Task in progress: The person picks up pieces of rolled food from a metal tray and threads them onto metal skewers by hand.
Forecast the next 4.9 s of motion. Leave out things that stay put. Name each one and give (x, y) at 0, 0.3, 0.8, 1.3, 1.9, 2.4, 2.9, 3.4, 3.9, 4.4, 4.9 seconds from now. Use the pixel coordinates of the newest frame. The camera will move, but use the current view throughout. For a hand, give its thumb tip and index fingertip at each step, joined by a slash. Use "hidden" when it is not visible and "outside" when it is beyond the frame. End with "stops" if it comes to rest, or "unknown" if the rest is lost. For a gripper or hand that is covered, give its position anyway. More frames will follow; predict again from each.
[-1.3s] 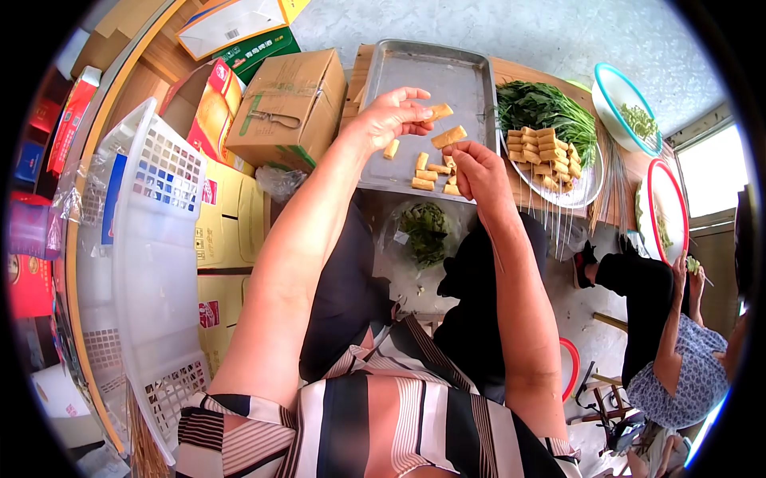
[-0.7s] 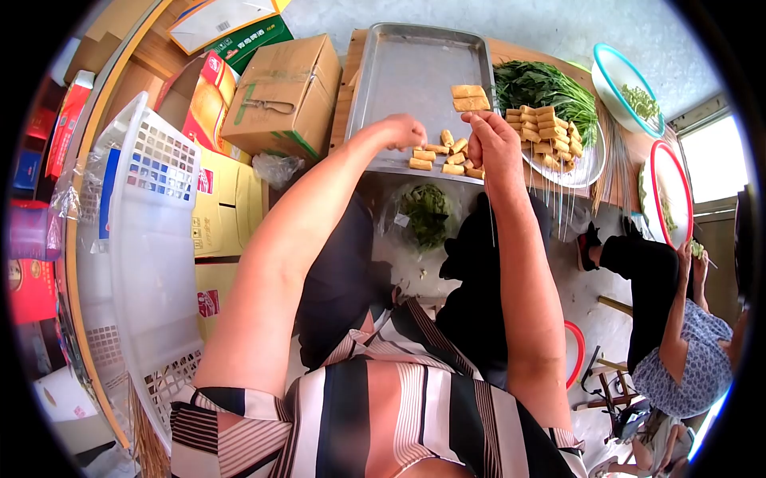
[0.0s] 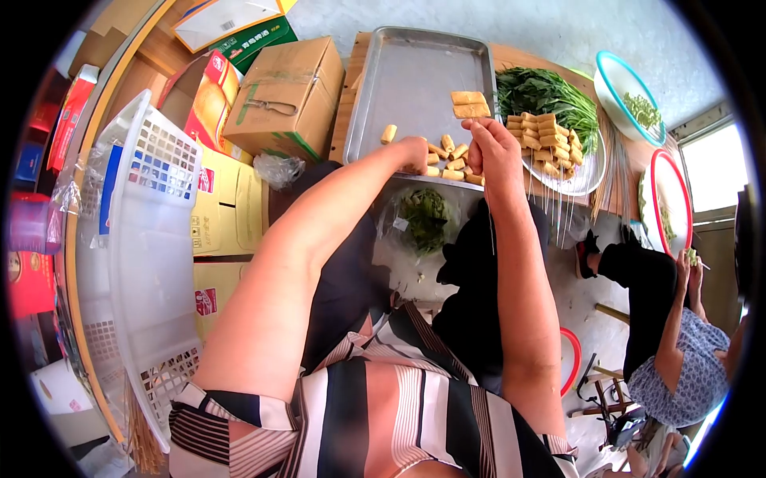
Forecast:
metal skewer with a tofu roll: (472, 111) (469, 112) (444, 119) (443, 118) (446, 118) (448, 115) (446, 112) (465, 113) (461, 117) (443, 124) (440, 127)
yellow tofu roll: (468, 98) (465, 99) (438, 107) (438, 106) (441, 106) (442, 102) (441, 100) (461, 100) (457, 104) (435, 112) (432, 116)
yellow tofu roll: (436, 132) (442, 118) (418, 72) (420, 71) (427, 80) (436, 88) (435, 86) (456, 86) (454, 90) (425, 97) (422, 101)
yellow tofu roll: (389, 134) (389, 134) (389, 134) (389, 134) (389, 134) (389, 134) (389, 134) (403, 112) (416, 94) (411, 74) (406, 72)
left hand: (420, 173)/(417, 169) (435, 126)/(434, 126) (408, 73)/(413, 78) (411, 75)/(414, 76) (421, 82)/(419, 80) (428, 90)/(428, 88) (430, 88)/(429, 85) (406, 135)/(404, 128) (414, 98)/(412, 95) (404, 73)/(412, 74) (400, 73)/(400, 68)
right hand: (475, 125)/(464, 127) (473, 126)/(462, 128) (451, 133)/(440, 137) (451, 133)/(440, 136) (452, 132)/(441, 135) (453, 130)/(443, 134) (453, 131)/(445, 136) (468, 127)/(458, 130) (465, 132)/(456, 136) (449, 139)/(441, 146) (446, 142)/(438, 148)

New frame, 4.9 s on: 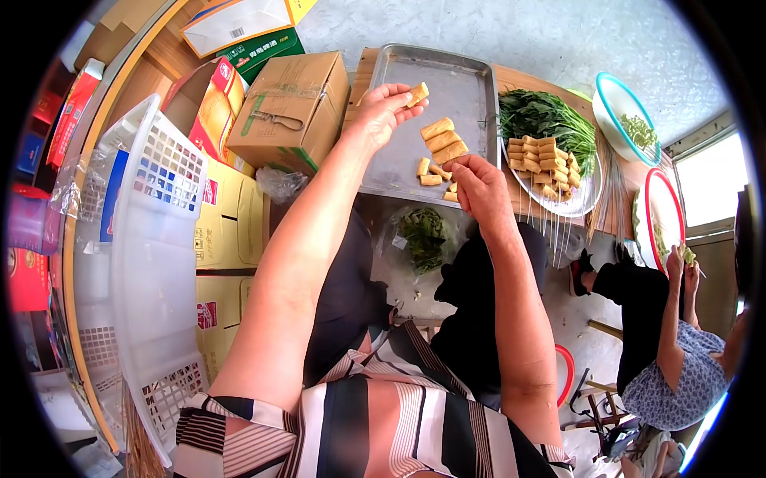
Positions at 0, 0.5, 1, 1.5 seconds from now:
yellow tofu roll: (416, 94) (417, 95) (428, 101) (439, 104)
left hand: (410, 95)/(411, 90) (413, 95)/(413, 90) (423, 102)/(425, 97) (431, 102)/(433, 99)

